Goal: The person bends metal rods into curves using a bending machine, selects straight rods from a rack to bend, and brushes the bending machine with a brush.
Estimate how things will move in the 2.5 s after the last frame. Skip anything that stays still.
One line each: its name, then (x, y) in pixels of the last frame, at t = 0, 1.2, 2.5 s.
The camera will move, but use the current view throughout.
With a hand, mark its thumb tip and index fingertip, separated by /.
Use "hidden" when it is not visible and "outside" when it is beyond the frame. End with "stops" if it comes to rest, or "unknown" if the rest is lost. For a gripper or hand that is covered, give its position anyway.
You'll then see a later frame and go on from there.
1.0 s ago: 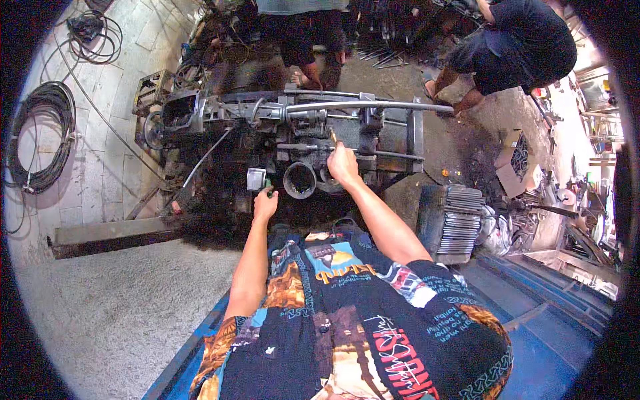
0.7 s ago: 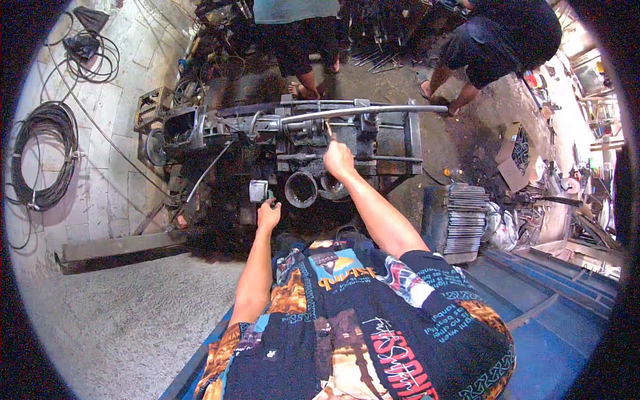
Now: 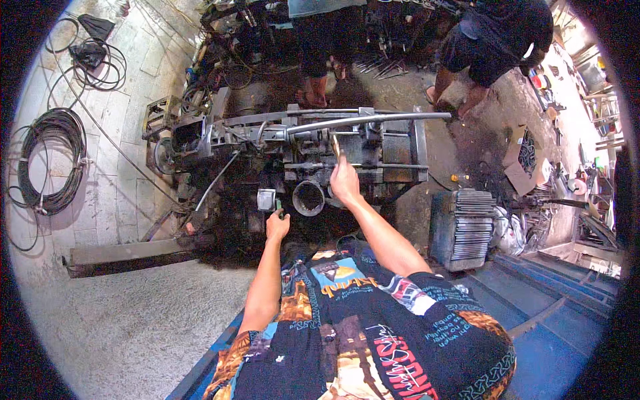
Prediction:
wooden-handled brush: (336, 146) (398, 195) hidden
right hand: (336, 170)/(341, 162) (399, 204)/(400, 203) (353, 108)/(364, 105)

